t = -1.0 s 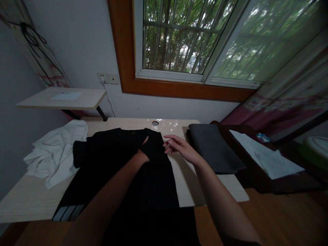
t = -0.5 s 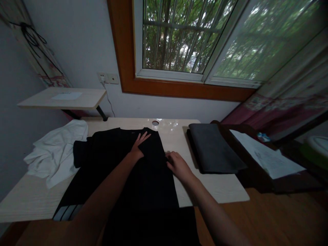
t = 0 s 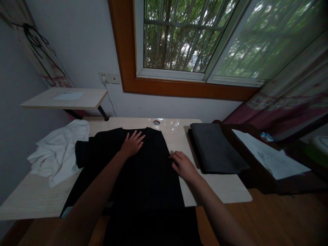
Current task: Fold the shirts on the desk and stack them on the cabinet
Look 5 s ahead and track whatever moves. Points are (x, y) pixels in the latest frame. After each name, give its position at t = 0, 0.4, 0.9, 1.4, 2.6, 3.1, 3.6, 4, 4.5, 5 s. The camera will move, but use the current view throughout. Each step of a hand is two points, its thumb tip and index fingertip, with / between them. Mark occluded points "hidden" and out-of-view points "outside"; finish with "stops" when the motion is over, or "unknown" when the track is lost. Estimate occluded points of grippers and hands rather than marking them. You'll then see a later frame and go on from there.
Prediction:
black Nike T-shirt: (132, 173) (133, 173) (133, 174) (133, 173) (137, 172) (138, 172) (138, 172) (138, 172) (140, 173) (141, 172)
left hand: (142, 143)/(145, 136) (148, 147)/(151, 141) (151, 159)/(154, 148) (140, 152)/(142, 143) (121, 145)/(120, 138) (123, 145)/(121, 137) (123, 145)/(121, 137) (123, 145)/(121, 137) (129, 145)/(128, 138) (129, 137)/(128, 131)
right hand: (174, 162)/(169, 159) (175, 164)/(170, 161) (163, 150)/(160, 143) (153, 147)/(155, 139) (158, 142)/(162, 134) (157, 141)/(161, 134) (153, 141)/(158, 134) (155, 140)/(160, 133) (160, 141)/(163, 134) unknown

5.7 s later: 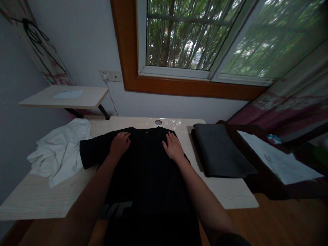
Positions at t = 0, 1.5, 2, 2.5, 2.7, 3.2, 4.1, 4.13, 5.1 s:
left hand: (129, 138)/(131, 134) (93, 147)/(92, 137) unknown
right hand: (164, 142)/(167, 135) (164, 142)/(167, 135) (164, 142)/(167, 135) (164, 142)/(167, 135) (164, 142)/(167, 135) (164, 143)/(167, 135) (134, 150)/(133, 143) (135, 150)/(134, 143) (120, 170)/(118, 165)

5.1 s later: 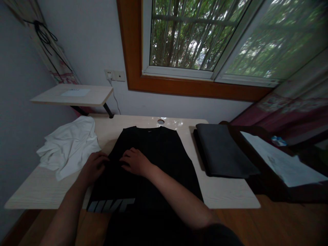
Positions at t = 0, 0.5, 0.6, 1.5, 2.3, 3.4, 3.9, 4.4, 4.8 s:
black Nike T-shirt: (146, 172) (146, 173) (146, 173) (146, 173) (146, 175) (147, 179) (145, 170) (146, 162) (147, 158)
left hand: (102, 165)/(108, 161) (101, 164)/(108, 160) (102, 164)/(108, 160) (121, 147)/(121, 138) (131, 143)/(133, 139) (127, 161)/(129, 150) (129, 146)/(130, 137) (132, 136)/(132, 128) (133, 132)/(133, 124)
right hand: (123, 167)/(121, 161) (118, 174)/(115, 166) (118, 175)/(115, 168) (169, 147)/(168, 139) (169, 149)/(169, 141) (178, 160)/(175, 152) (173, 147)/(172, 139) (172, 137)/(172, 131) (170, 134)/(171, 127)

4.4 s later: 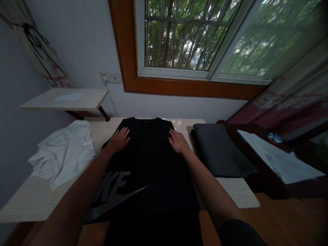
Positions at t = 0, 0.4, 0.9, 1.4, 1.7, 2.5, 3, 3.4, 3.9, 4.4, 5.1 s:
black Nike T-shirt: (145, 165) (145, 161) (145, 161) (145, 162) (145, 163) (145, 161) (145, 157) stops
left hand: (129, 139)/(129, 131) (130, 134)/(130, 127) (130, 134)/(130, 127) (130, 136)/(130, 128) (126, 136)/(129, 130) (123, 147)/(123, 138) (124, 138)/(124, 130) (123, 138)/(124, 130) (127, 142)/(127, 135) (125, 151)/(128, 143) (122, 159)/(124, 148)
right hand: (170, 139)/(169, 132) (167, 135)/(169, 128) (167, 135)/(169, 128) (164, 142)/(164, 134) (169, 148)/(168, 139) unknown

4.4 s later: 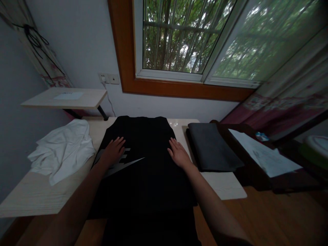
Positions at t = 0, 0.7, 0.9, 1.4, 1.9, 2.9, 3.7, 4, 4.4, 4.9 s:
left hand: (123, 148)/(126, 141) (120, 156)/(123, 146) (122, 154)/(123, 144) (119, 153)/(121, 144) (118, 150)/(120, 142) (140, 187)/(144, 185) (138, 179)/(140, 182) (137, 180)/(138, 182) (136, 182)/(138, 185) (114, 167)/(118, 160)
right hand: (169, 149)/(169, 141) (164, 149)/(166, 141) (165, 148)/(166, 140) (178, 148)/(175, 142) (174, 150)/(171, 144) (177, 156)/(173, 152) (155, 193)/(152, 177) (165, 183)/(157, 176) (174, 180)/(174, 177) (175, 175)/(181, 180)

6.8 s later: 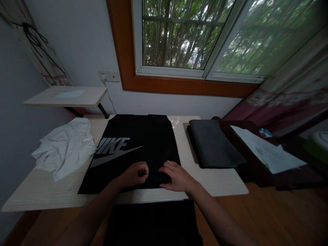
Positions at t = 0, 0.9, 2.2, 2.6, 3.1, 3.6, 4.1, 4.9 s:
left hand: (146, 176)/(147, 176) (133, 173)/(135, 173) (120, 155)/(121, 154) (121, 153)/(122, 155) (119, 154)/(121, 155) (123, 154)/(124, 156) (121, 153)/(122, 154) (122, 158)/(123, 158)
right hand: (162, 185)/(159, 172) (183, 186)/(184, 188) (173, 162)/(171, 163) stops

